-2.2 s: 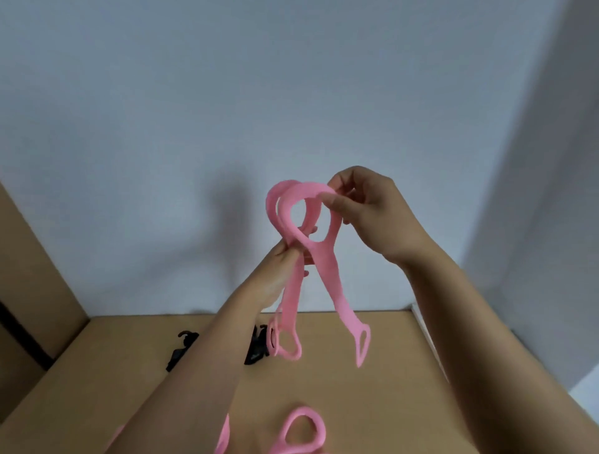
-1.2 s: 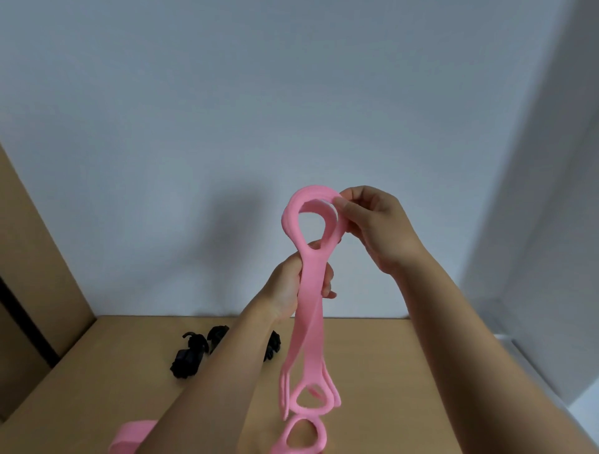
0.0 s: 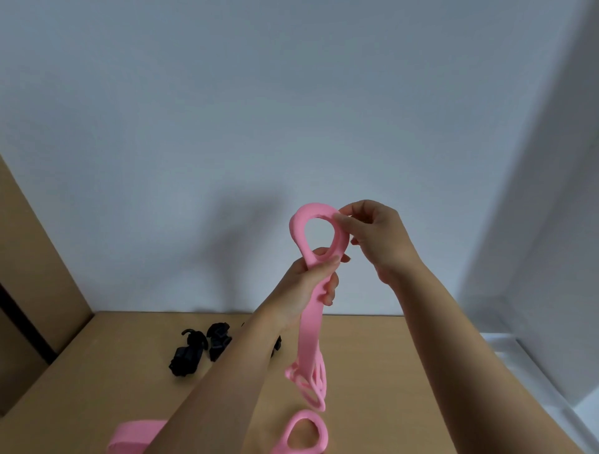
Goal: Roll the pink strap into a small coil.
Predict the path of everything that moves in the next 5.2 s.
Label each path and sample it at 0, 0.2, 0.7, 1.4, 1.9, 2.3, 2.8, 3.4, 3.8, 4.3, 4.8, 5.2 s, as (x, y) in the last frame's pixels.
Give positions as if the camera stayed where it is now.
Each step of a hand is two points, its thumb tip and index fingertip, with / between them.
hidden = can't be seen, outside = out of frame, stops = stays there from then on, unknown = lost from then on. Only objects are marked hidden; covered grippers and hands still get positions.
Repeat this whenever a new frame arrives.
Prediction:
bunch of pink straps: (313, 304) (309, 304) (320, 297) (295, 319) (284, 299) (279, 297) (285, 297) (286, 307) (284, 329) (265, 355) (266, 354) (303, 348)
pink strap with loop handles: (302, 438) (302, 438) (302, 438) (302, 438) (302, 438) (302, 438) (302, 438) (302, 438) (302, 438) outside outside hidden
left hand: (341, 255)/(349, 263) (346, 251)/(350, 267) (342, 266)/(349, 276) (298, 267)/(301, 281) (282, 248)/(281, 265) (275, 235)/(281, 245) (291, 242)/(297, 259) (289, 250)/(292, 266) (295, 275)/(292, 299) (285, 306)/(279, 327) (275, 279)/(300, 291) (285, 285)/(323, 306)
right hand: (334, 213)/(337, 217) (325, 225)/(324, 210) (320, 211)/(320, 212) (294, 373)/(294, 368) (290, 340)/(292, 337) (281, 333)/(290, 332) (296, 334)/(300, 344) (283, 355)/(283, 359) (279, 387)/(283, 399) (317, 430)/(327, 421) (313, 343)/(313, 337) (305, 263)/(304, 264)

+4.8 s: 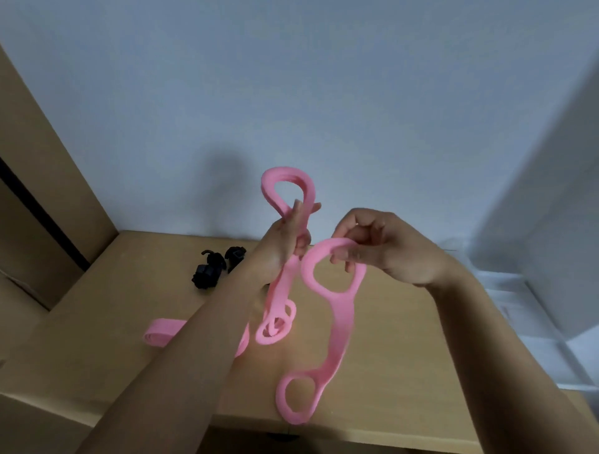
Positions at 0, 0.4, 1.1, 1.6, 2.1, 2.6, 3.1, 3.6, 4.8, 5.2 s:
bunch of pink straps: (285, 267) (323, 260) (324, 255) (330, 254) (322, 248) (311, 252) (323, 272) (337, 285) (336, 297) (330, 324)
left hand: (298, 195)/(321, 212) (307, 204)/(343, 229) (364, 234)/(363, 231) (361, 230)/(359, 232) (329, 200)/(336, 209) (307, 194)/(310, 206) (302, 244)/(297, 289) (329, 272)/(341, 266) (352, 286)/(350, 285) (343, 302)/(346, 308)
right hand: (335, 254)/(336, 248) (334, 174)/(332, 174) (329, 172)/(338, 161) (339, 168)/(329, 155) (326, 208)/(319, 204) (314, 273)/(312, 279) (332, 244)/(331, 255) (335, 240)/(336, 249) (325, 251)/(325, 255) (340, 292)/(344, 300)

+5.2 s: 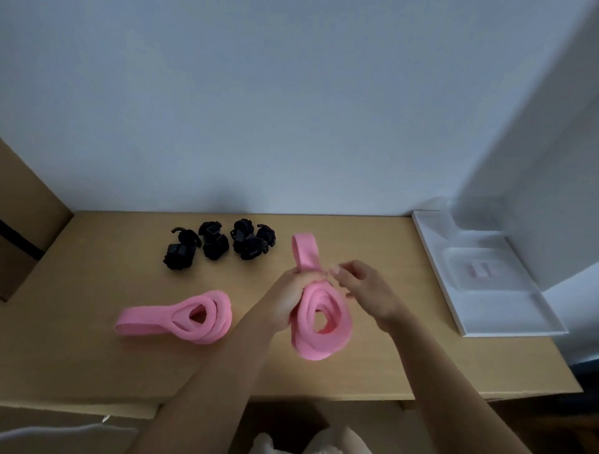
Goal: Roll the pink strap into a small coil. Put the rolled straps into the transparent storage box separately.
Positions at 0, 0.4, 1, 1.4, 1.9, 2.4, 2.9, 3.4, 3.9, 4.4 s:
bunch of pink straps: (316, 301) (326, 296) (331, 298) (327, 289) stops
clear plastic box: (473, 215) (473, 215) (473, 215) (473, 215) (482, 214) (462, 205) (452, 204) (459, 202) (452, 219) (448, 233)
clear plastic box: hidden hidden hidden hidden hidden hidden (396, 237) (371, 225) (359, 225) (369, 217)
left hand: (329, 275)/(332, 282) (336, 272)/(334, 273) (333, 263)/(307, 237) (412, 244)/(403, 236) (438, 245)/(429, 230) (461, 231)/(434, 207) (410, 261)/(367, 234) (373, 241)/(365, 235) (370, 249)/(370, 230) (372, 250)/(377, 226)
right hand: (325, 266)/(329, 274) (325, 299)/(326, 304) (350, 286)/(357, 290) (424, 258)/(424, 257) (456, 226)/(458, 227) (458, 216)/(459, 233) (447, 195)/(450, 213) (441, 204)/(442, 220) (432, 230)/(435, 242) (427, 243)/(428, 258)

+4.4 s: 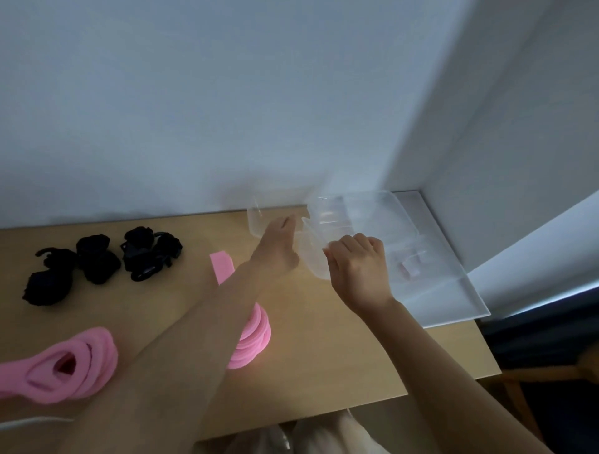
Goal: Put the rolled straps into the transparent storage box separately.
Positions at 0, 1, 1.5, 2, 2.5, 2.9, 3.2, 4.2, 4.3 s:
bunch of pink straps: (243, 316) (243, 316) (243, 316) (243, 316) (239, 307) (240, 304) (242, 307) (132, 334) (137, 333)
clear plastic box: (360, 230) (367, 250) (392, 292) (384, 335) (347, 311) (305, 289) (303, 282) (229, 293) (228, 291)
clear plastic box: hidden hidden hidden (330, 332) (351, 326) stops
left hand: (291, 251)/(296, 222) (294, 280)/(287, 273) (363, 349)/(338, 276) (315, 366)/(289, 333) (250, 325)/(222, 317) (249, 311)/(234, 314) (248, 313)/(248, 321) (119, 343)/(124, 328) (124, 347)/(132, 331)
right hand: (340, 243)/(342, 261) (342, 259)/(343, 275) (349, 322)/(350, 333) (362, 382)/(360, 382) (348, 368)/(344, 370) (310, 344)/(302, 342) (303, 333)/(297, 331) (257, 345)/(243, 336) (265, 345)/(245, 337)

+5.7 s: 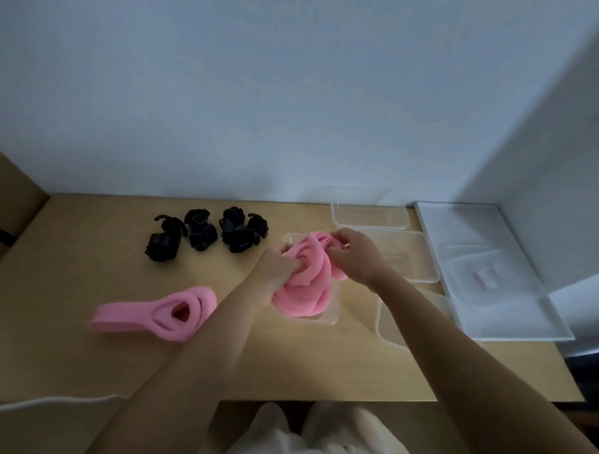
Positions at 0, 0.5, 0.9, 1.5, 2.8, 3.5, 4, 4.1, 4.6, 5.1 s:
bunch of pink straps: (309, 274) (311, 270) (307, 271) (298, 268) (304, 275) (313, 269) (303, 265) stops
clear plastic box: (312, 286) (312, 286) (312, 286) (312, 286) (305, 272) (303, 260) stops
clear plastic lids: (487, 277) (487, 277) (487, 277) (487, 277) (487, 277) (487, 277) (487, 277) (487, 277) (490, 272) (477, 264)
left hand: (308, 262)/(309, 255) (300, 261)/(289, 248) (299, 261)/(293, 243) (301, 290)/(287, 258) (296, 283)/(292, 280) (308, 264)/(316, 238) (356, 258)/(364, 238) (379, 266)/(388, 249) (461, 269)/(464, 268) (455, 265)/(462, 250)
right hand: (329, 244)/(324, 240) (306, 244)/(310, 250) (300, 255)/(310, 242) (295, 253)/(311, 240) (317, 274)/(313, 258) (323, 261)/(318, 244) (372, 259)/(368, 246) (400, 265)/(397, 255) (458, 291)/(472, 273) (461, 311)/(467, 289)

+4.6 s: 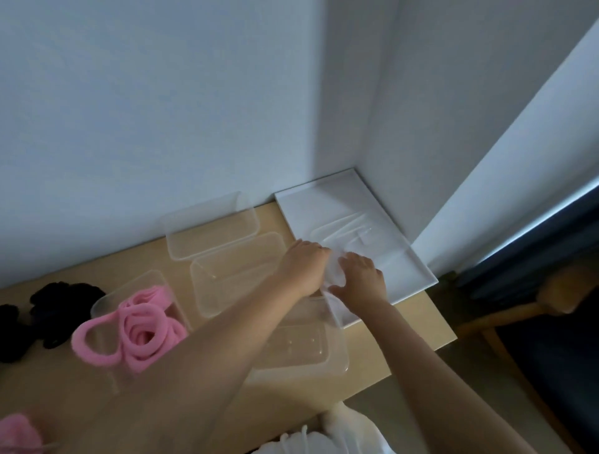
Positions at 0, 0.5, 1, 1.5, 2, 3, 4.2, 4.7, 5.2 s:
folded bunch of pink straps: (17, 434) (17, 434) (17, 434) (17, 434) (19, 445) (31, 413) (291, 319) (300, 326) (298, 330)
clear plastic lids: (356, 245) (346, 239) stops
left hand: (318, 260)/(324, 255) (316, 254)/(322, 234) (285, 254)/(290, 229) (44, 388)/(38, 355) outside outside (278, 335)/(272, 308) (284, 322)/(292, 292) (289, 323)/(299, 307)
right hand: (328, 279)/(339, 253) (342, 294)/(340, 270) (303, 266)/(297, 255) (82, 377)/(71, 366) outside/(1, 421) outside/(10, 431) (319, 309)/(313, 306) (331, 324)/(325, 314) (329, 330)/(326, 326)

